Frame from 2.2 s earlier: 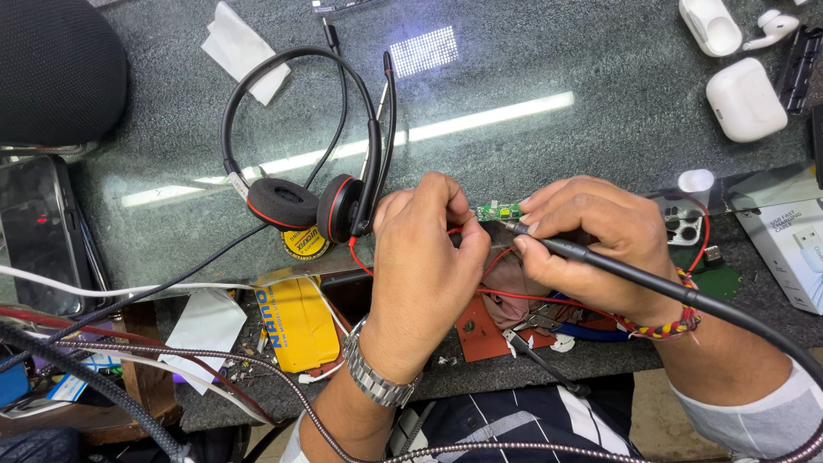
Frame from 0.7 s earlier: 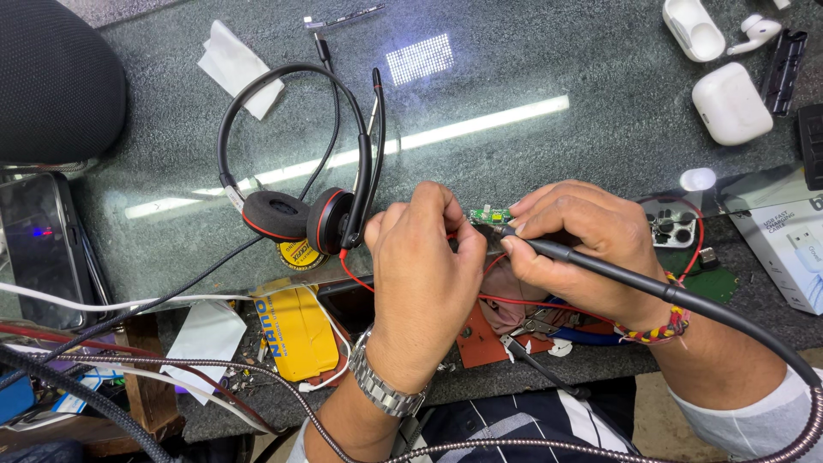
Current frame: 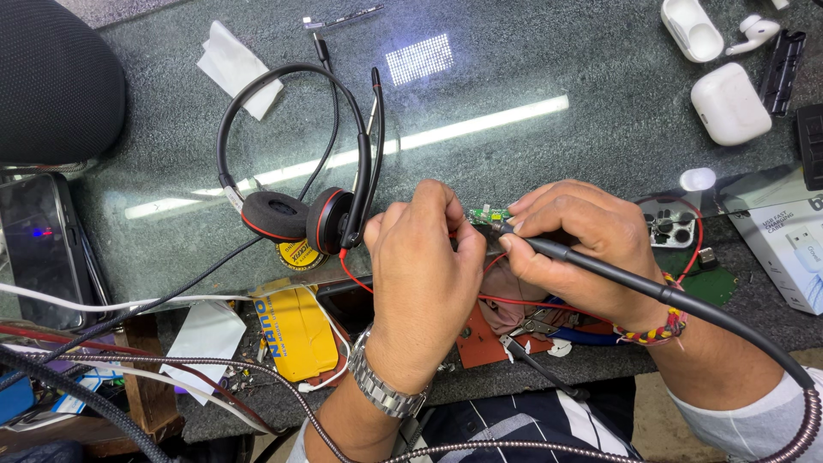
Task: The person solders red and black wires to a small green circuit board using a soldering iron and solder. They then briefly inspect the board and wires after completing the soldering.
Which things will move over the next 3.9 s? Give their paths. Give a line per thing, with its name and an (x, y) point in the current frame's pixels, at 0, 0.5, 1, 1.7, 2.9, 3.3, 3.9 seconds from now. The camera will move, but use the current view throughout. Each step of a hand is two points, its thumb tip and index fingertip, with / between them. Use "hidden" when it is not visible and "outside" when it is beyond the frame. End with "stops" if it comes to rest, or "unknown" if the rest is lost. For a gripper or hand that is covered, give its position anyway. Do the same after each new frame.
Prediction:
black soldering iron: (585, 261) (584, 246) (541, 255) (540, 259) (539, 260) (540, 258) (591, 253)
left hand: (467, 225)/(456, 215) (462, 225)/(451, 219) (456, 230)/(432, 228) (456, 229)/(425, 226) (461, 224)/(440, 233) (464, 228)/(448, 235) (465, 226)/(449, 234)
right hand: (507, 245)/(527, 235) (531, 230)/(537, 197) (490, 238)/(500, 223) (491, 238)/(501, 227) (490, 242)/(499, 231) (494, 242)/(501, 228) (528, 239)/(533, 222)

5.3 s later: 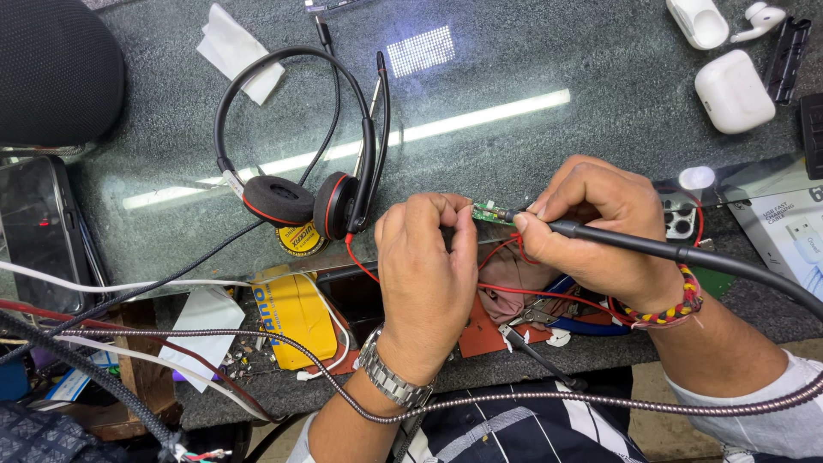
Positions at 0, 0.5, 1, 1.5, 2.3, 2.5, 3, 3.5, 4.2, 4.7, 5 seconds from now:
black soldering iron: (594, 235) (586, 225) (550, 239) (553, 240) (551, 242) (552, 241) (578, 228) (566, 225) (547, 233) stops
thin red wire: (358, 262) (355, 262) (355, 262) (350, 253) (358, 241) (357, 241) (358, 240) (358, 240) (361, 243) stops
left hand: (471, 214)/(455, 217) (467, 212)/(447, 222) (466, 242)/(445, 210) (448, 234)/(452, 222) (451, 251)/(461, 224) (454, 252)/(465, 228) (452, 250)/(464, 225) (462, 233)/(465, 211) (470, 243)/(476, 217) (475, 244)/(476, 224) (474, 245)/(478, 226)
right hand: (520, 222)/(548, 221) (527, 209)/(540, 193) (499, 219)/(512, 201) (512, 212)/(514, 202) (508, 214)/(511, 202) (508, 222)/(517, 204) (518, 228)/(526, 198) (512, 220)/(522, 196) (501, 228)/(508, 203) stops

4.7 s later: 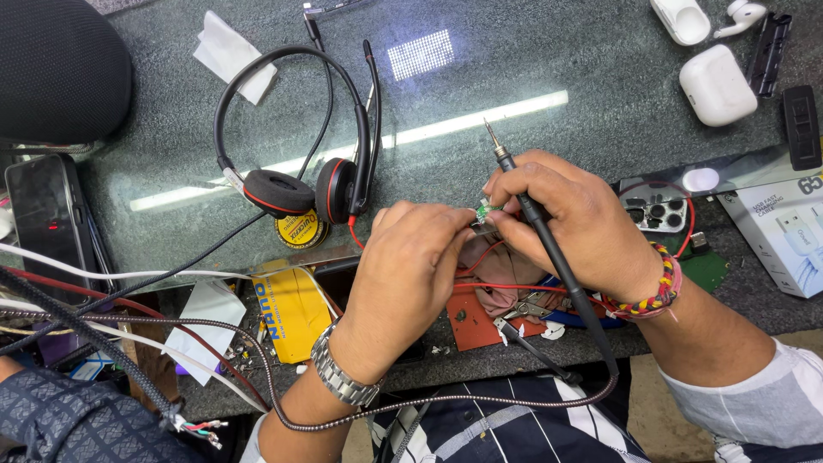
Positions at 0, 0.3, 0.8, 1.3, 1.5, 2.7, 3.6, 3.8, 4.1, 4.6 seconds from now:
black soldering iron: (538, 228) (537, 228) (553, 222) (607, 211) (614, 192) (594, 225) (593, 243) stops
small green circuit board: (485, 211) (485, 212) (484, 215) (499, 202) (501, 200) (495, 214) stops
right hand: (494, 221)/(498, 197) (497, 222)/(499, 200) (498, 218)/(500, 198) (602, 190)/(528, 184) (613, 175)/(541, 166) (526, 222)/(536, 212) (524, 241)/(539, 236) stops

